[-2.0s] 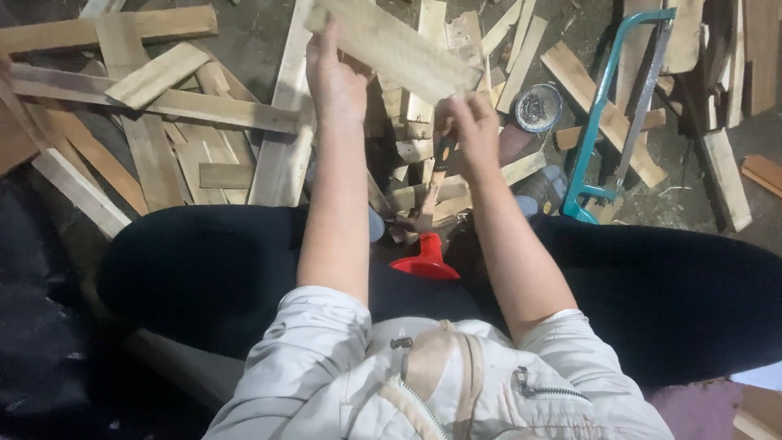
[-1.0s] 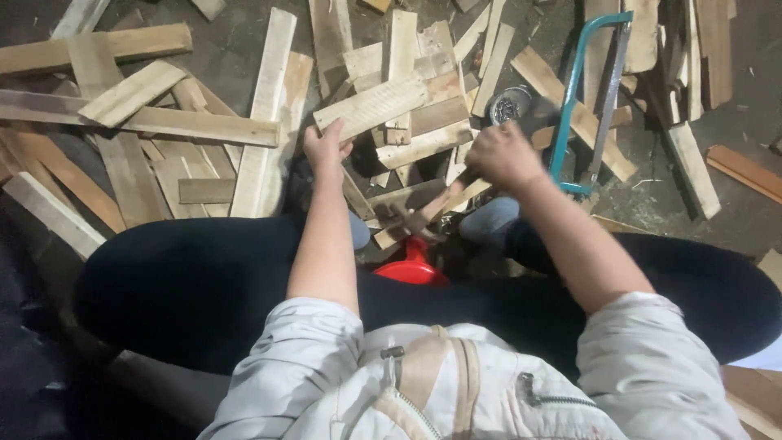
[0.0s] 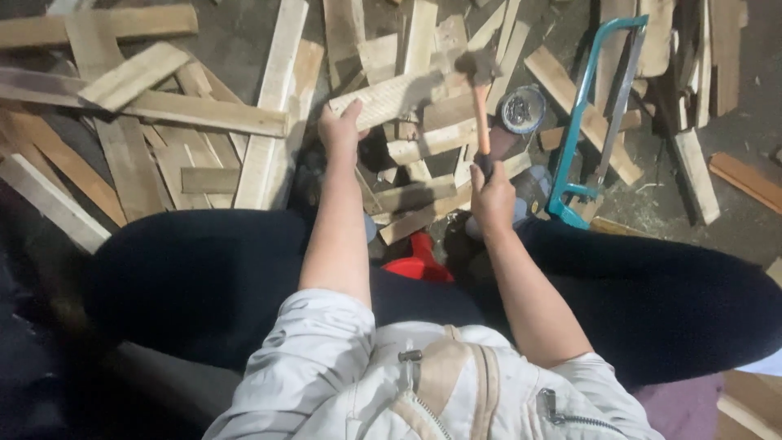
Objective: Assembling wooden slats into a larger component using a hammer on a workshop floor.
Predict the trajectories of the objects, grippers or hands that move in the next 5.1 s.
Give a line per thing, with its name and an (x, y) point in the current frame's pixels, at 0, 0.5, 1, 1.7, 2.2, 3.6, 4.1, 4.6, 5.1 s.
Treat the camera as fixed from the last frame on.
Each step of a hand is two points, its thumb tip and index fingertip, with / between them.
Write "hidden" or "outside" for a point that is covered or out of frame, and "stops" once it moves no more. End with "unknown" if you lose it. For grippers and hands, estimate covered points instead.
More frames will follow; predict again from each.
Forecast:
claw hammer with orange and black handle: (481, 132) (470, 134) (477, 133) (482, 146) (488, 143) (498, 144) (496, 140) (483, 150) (482, 141)
short pale slat with nail holes: (385, 100) (396, 87) (402, 90) (405, 92) (415, 91) (429, 90) (438, 90) (442, 90) (442, 56)
left hand: (357, 100)/(338, 103) (365, 83)/(339, 88) (385, 79)/(370, 78) (383, 82)/(368, 87) (393, 77)/(378, 80) (415, 83)/(409, 61) (423, 88)/(422, 62) (458, 108)/(441, 47) (437, 75)/(432, 62)
right hand: (473, 168)/(483, 174) (466, 173)/(478, 181) (472, 174)/(485, 177) (475, 179)/(474, 182) (481, 169)/(472, 183) (482, 171)/(474, 181) (478, 171)/(471, 178) (475, 168)/(466, 181) (473, 184)/(490, 143)

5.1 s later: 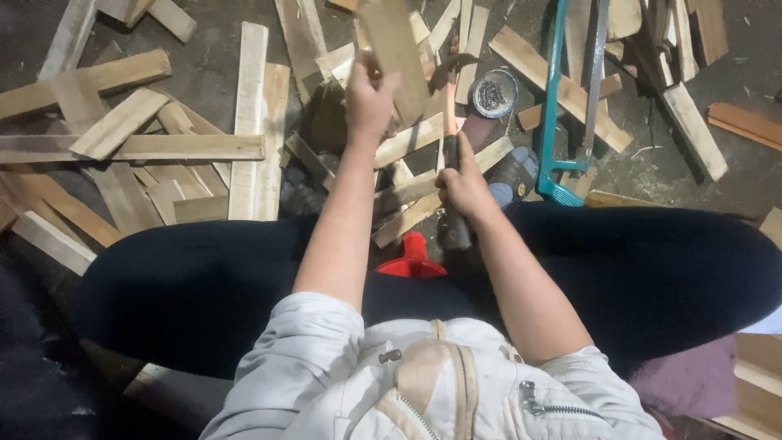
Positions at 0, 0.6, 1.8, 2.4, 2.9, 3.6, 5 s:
claw hammer with orange and black handle: (451, 132) (463, 111) (525, 173) (523, 170) (518, 167) (514, 173) (613, 192)
short pale slat with nail holes: (393, 55) (320, 52) (388, 66) (368, 67) (345, 63) (369, 70) (394, 75)
left hand: (392, 75)/(385, 63) (315, 41)/(321, 9) (398, 60)/(418, 9) (363, 45)/(384, 10) (334, 42)/(350, 3) (369, 53)/(389, 5) (391, 72)/(421, 52)
right hand: (446, 176)/(459, 133) (477, 124)/(470, 103) (732, 140)/(658, 138) (755, 158)/(672, 149) (751, 169)/(673, 151) (723, 166)/(644, 149) (761, 246)/(760, 263)

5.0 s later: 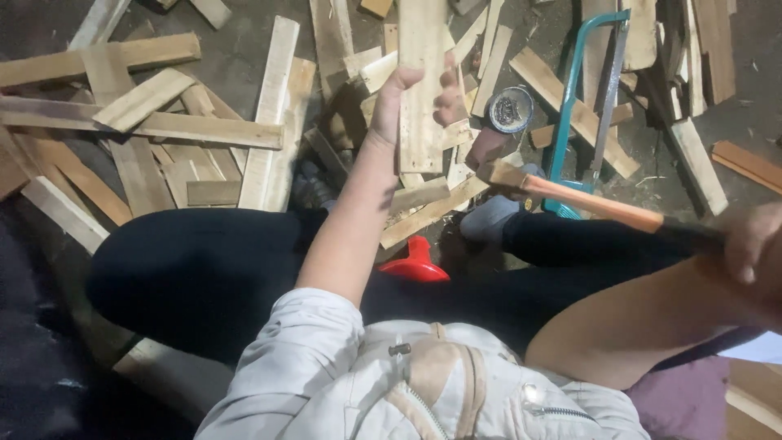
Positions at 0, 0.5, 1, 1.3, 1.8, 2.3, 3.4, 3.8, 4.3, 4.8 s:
claw hammer with orange and black handle: (623, 214) (610, 194) (589, 184) (587, 188) (594, 199) (578, 186) (602, 187) (591, 177) (497, 135) (460, 207)
short pale slat with nail holes: (422, 79) (390, 107) (396, 104) (396, 104) (396, 104) (395, 94) (438, 146) (423, 121) (358, 135) (358, 131)
left hand: (416, 76)/(447, 60) (380, 116)/(373, 98) (468, 129)/(481, 127) (474, 145)/(482, 145) (494, 120)/(491, 123) (402, 110)/(371, 92) (427, 154)/(461, 129) (433, 137)/(421, 84) (370, 121)/(364, 96) (381, 131)/(374, 105)
right hand: (764, 278)/(760, 295) outside/(753, 259) (756, 238)/(702, 215) (710, 221)/(675, 210) (689, 178)/(662, 193) (678, 171)/(645, 181) outside/(737, 220) (718, 177)/(696, 180) (495, 119)/(494, 119) (480, 213)/(462, 217)

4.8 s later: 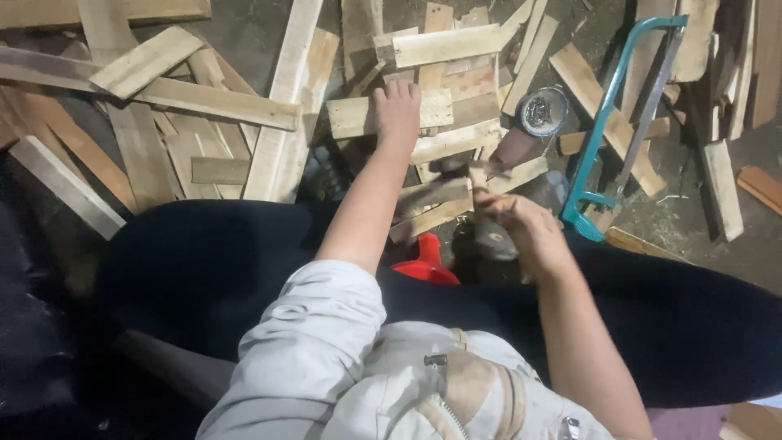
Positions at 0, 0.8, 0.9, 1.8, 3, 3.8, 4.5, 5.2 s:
claw hammer with orange and black handle: (486, 205) (511, 144) (498, 139) (575, 121) (589, 159) stops
short pale slat with nail holes: (389, 112) (389, 110) (390, 113) (410, 99) (410, 78) (406, 96) (406, 96) hidden
short whitish wooden slat: (446, 45) (446, 45) (446, 45) (446, 45) (518, 26) (651, 137) (465, 91) (400, 79)
narrow grey-brown slat: hidden hidden hidden (352, 66) (352, 66) (343, 72) (338, 76) (249, 89)
left hand: (408, 113)/(405, 85) (407, 105)/(403, 87) (408, 107)/(400, 87) (402, 109)/(412, 90) (400, 81)/(388, 66) (362, 95)/(338, 76) (343, 97)/(333, 96) (352, 49)/(351, 41)
right hand: (516, 217)/(495, 218) (497, 179)/(502, 166) (489, 174)/(501, 149) (550, 157)/(572, 143) (490, 78)/(519, 57) (620, 139)/(641, 146) (462, 124)/(459, 95) (398, 137)/(412, 100)

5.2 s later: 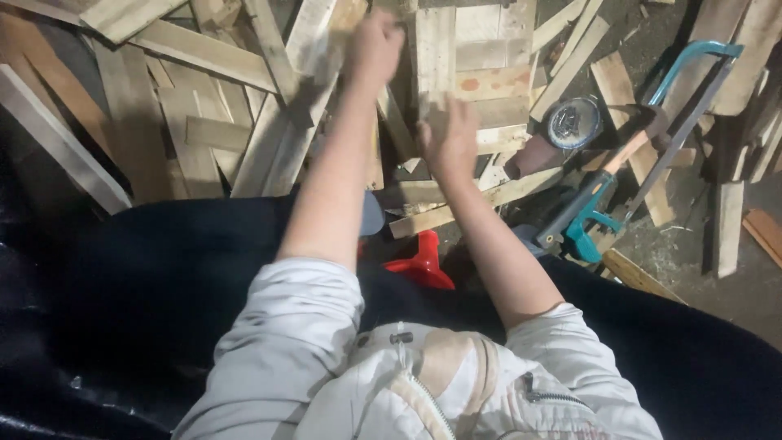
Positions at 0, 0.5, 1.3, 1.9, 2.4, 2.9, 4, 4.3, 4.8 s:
claw hammer with orange and black handle: (601, 178) (601, 178) (601, 178) (601, 178) (601, 178) (601, 178) (499, 93) (464, 86) (462, 83)
short whitish wooden slat: (435, 71) (437, 78) (438, 71) (439, 68) (440, 68) (438, 64) (429, 88) (434, 84) (436, 85)
left hand: (389, 30)/(388, 21) (422, 48)/(412, 27) (420, 36)/(417, 26) (423, 38)/(416, 37) (425, 37)/(417, 37) (437, 74)/(417, 84) (426, 78)/(413, 89) (424, 81)/(419, 93) (436, 76)/(420, 90)
right hand: (421, 130)/(443, 95) (422, 144)/(451, 94) (421, 139)/(443, 84) (423, 137)/(450, 83) (425, 136)/(448, 83) (426, 129)/(445, 85) (479, 118)/(494, 113) (452, 119)/(464, 113) (448, 115)/(463, 103)

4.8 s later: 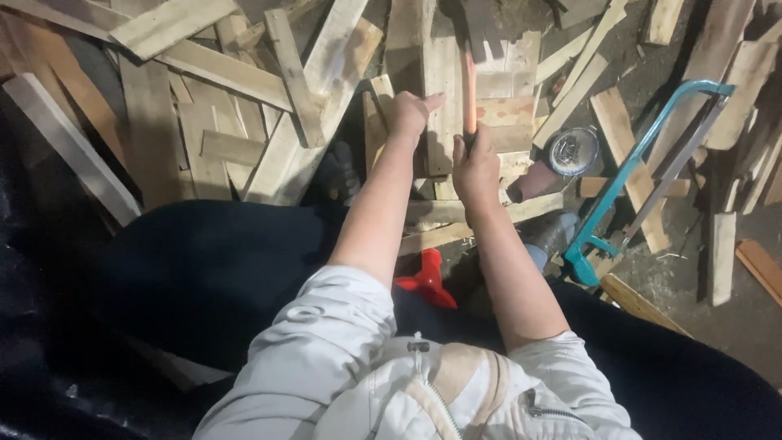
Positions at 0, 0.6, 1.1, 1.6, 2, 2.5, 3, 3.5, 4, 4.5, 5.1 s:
claw hammer with orange and black handle: (469, 104) (476, 103) (490, 99) (476, 108) (468, 108) (487, 101) (570, 124) (612, 181) (612, 187) (614, 177) (614, 177)
yellow-orange wooden slat: (374, 134) (374, 134) (374, 134) (374, 134) (374, 134) (374, 134) (374, 134) (380, 150) (415, 123) (371, 89) (416, 80)
left hand: (443, 97)/(427, 110) (438, 106)/(428, 117) (438, 99)/(422, 102) (443, 99)/(423, 103) (440, 97)/(412, 95) (433, 103)/(415, 100) (419, 92)/(398, 101) (372, 129)/(356, 120) (386, 62)/(385, 59) (323, 25)/(312, 16) (350, 40)/(344, 22)
right hand: (455, 133)/(469, 123) (463, 133)/(476, 128) (472, 128)/(484, 126) (459, 137)/(471, 135) (461, 136)/(472, 132) (468, 128)/(477, 128) (543, 150)/(552, 147) (590, 195)/(607, 200) (603, 175)/(628, 173) (554, 151)/(556, 141) (581, 160)/(585, 155)

